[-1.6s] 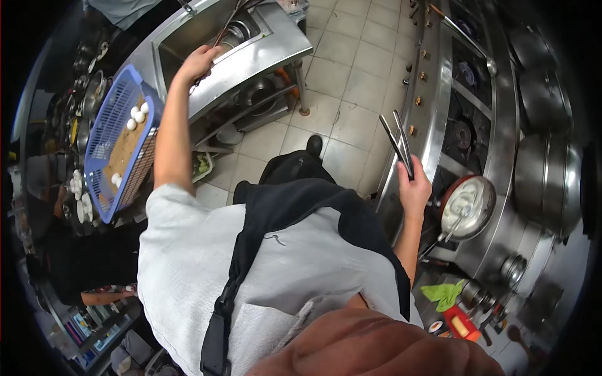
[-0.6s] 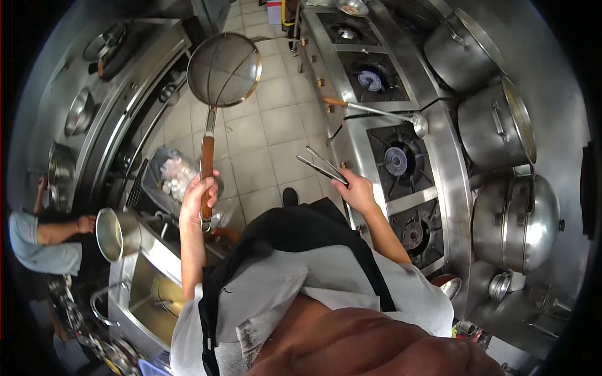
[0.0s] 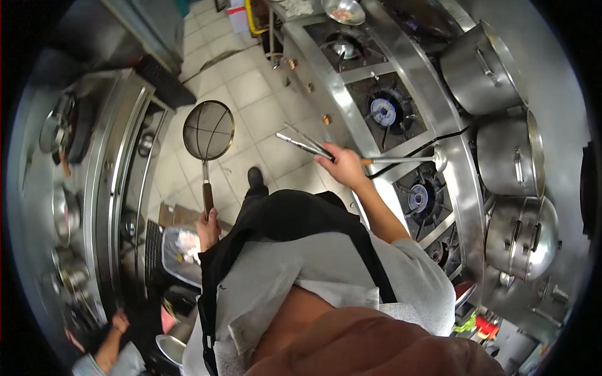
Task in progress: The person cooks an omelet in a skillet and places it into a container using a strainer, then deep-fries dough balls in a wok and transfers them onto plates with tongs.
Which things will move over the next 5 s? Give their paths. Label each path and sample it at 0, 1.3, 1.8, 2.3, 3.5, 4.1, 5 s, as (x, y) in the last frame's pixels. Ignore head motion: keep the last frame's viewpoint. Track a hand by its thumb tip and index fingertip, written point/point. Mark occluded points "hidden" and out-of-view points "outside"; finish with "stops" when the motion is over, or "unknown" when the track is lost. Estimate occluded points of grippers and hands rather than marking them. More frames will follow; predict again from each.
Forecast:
mesh strainer with wooden handle: (205, 163) outside outside outside outside hidden hidden
metal tongs: (308, 145) (335, 28) (313, 24) outside (213, 139) (222, 205) (335, 335)
left hand: (213, 207)/(215, 215) outside outside outside (272, 12)/(277, 19) (261, 101)/(268, 113) (404, 294)/(397, 294)
right hand: (319, 158)/(324, 146) (326, 32)/(336, 39) (297, 23)/(302, 32) outside/(300, 0) (207, 130)/(199, 135) (214, 191)/(207, 194) (327, 328)/(320, 327)

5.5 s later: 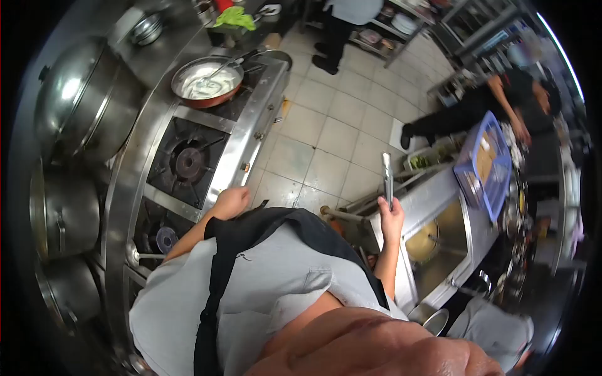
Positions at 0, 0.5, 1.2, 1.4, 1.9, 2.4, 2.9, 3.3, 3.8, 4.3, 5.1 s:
metal tongs: (388, 181) (344, 124) (341, 96) (347, 98) (371, 84) (361, 53) outside outside outside hidden hidden
long metal ladle with wooden handle: (160, 257) (160, 257) (167, 260) (166, 232) (209, 60) (263, 40) (258, 51) (260, 52) (258, 49) (257, 54) (257, 54)
left hand: (252, 198)/(246, 199) (221, 230)/(221, 240) (204, 239)/(211, 244) (227, 220)/(228, 225) (230, 52)/(215, 65) (251, 21)/(250, 18) (251, 31)/(250, 33) (252, 32)/(248, 31) (252, 23)/(242, 27) (269, 19)/(259, 20) (357, 123)/(352, 131)
right hand: (381, 198)/(382, 202) (346, 139)/(351, 145) (348, 107)/(355, 109) (354, 109)/(360, 112) (374, 97)/(376, 101) (365, 63)/(368, 67) outside outside outside outside (302, 96)/(308, 96)

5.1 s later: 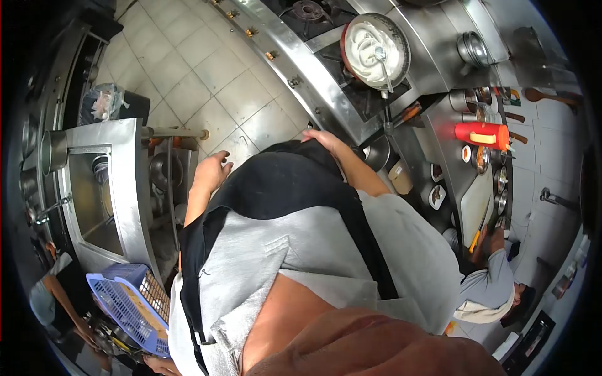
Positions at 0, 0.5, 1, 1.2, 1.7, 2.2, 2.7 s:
left hand: (231, 165)/(227, 156) (171, 79)/(170, 74) (143, 71)/(142, 72) (137, 89)/(138, 94) (108, 34)/(109, 38) outside unknown
right hand: (305, 133)/(303, 143) (255, 81)/(255, 90) (224, 34)/(223, 43) (207, 19)/(209, 26) outside outside unknown

